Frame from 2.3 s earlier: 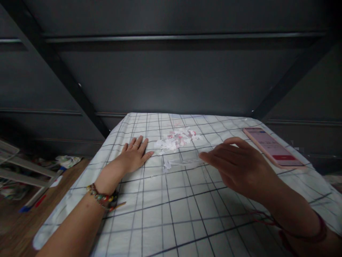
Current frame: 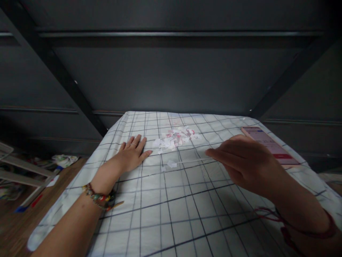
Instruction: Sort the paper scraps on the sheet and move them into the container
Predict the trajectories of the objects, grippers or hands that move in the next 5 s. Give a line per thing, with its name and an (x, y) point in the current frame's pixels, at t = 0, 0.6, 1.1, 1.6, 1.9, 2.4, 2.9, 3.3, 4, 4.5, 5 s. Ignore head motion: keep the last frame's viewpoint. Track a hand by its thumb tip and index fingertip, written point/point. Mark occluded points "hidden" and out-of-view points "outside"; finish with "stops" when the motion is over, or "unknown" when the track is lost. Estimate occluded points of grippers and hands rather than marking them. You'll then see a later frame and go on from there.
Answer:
translucent white plastic scraper: (196, 159) (197, 154) (199, 151) (199, 154) (200, 155) (193, 151) (185, 154) (188, 158) (196, 157) (208, 160) (227, 154)
small clump of white paper scraps: (172, 164) (174, 161) (177, 161) (179, 158) (179, 163) (207, 177) stops
right hand: (224, 154)/(206, 156) (224, 152)/(209, 153) (226, 151)/(210, 151) (225, 151)/(211, 150) (223, 151)/(211, 151) (219, 150)/(203, 151) (205, 153)/(190, 157) (210, 155)/(194, 161) (216, 151)/(205, 161) (224, 148)/(213, 160) (260, 142)/(238, 149)

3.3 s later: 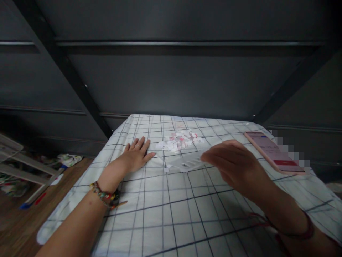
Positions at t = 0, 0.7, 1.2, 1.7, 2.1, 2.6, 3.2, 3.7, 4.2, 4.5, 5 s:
translucent white plastic scraper: (191, 160) (199, 159) (211, 162) (230, 158) (206, 156) (220, 164) (219, 146) (199, 153) (194, 155) (201, 158) (197, 164)
right hand: (213, 157)/(197, 163) (219, 153)/(208, 163) (226, 152)/(216, 163) (262, 146)/(241, 153) (239, 150)/(221, 156) (238, 153)/(224, 165) (247, 143)/(229, 146) (227, 152)/(206, 154) (223, 153)/(203, 155) (235, 156)/(212, 158) (220, 164)/(205, 167)

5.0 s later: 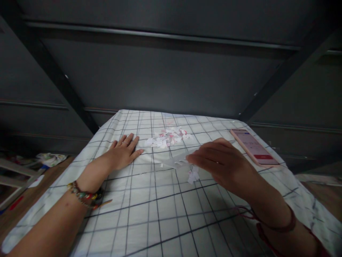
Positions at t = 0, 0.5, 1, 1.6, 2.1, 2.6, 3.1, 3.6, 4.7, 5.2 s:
translucent white plastic scraper: (181, 161) (184, 154) (198, 147) (211, 131) (222, 134) (225, 139) (222, 143) (213, 143) (205, 146) (193, 147)
left hand: (142, 149)/(137, 138) (141, 149)/(137, 138) (141, 149)/(137, 137) (145, 148)/(145, 134) (154, 153)/(158, 143) (154, 153)/(158, 144) (153, 153)/(159, 145) (153, 153)/(158, 145) stops
right hand: (202, 160)/(189, 163) (206, 149)/(196, 158) (222, 143)/(209, 151) (230, 133)/(214, 127) (241, 134)/(224, 128) (246, 138)/(227, 137) (246, 141)/(223, 139) (238, 142)/(215, 140) (232, 146)/(209, 144) (219, 149)/(197, 150)

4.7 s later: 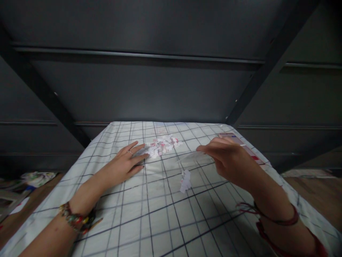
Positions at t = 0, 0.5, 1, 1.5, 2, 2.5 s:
translucent white plastic scraper: (191, 155) (178, 158) (178, 159) (169, 153) (169, 154) (173, 162)
left hand: (142, 165)/(149, 157) (141, 165)/(148, 157) (136, 161)/(147, 156) (134, 159)/(143, 153) stops
right hand: (215, 154)/(194, 153) (201, 158)/(183, 160) (201, 158)/(183, 161) (191, 155)/(174, 154) (194, 157)/(176, 155) (198, 159)/(180, 161)

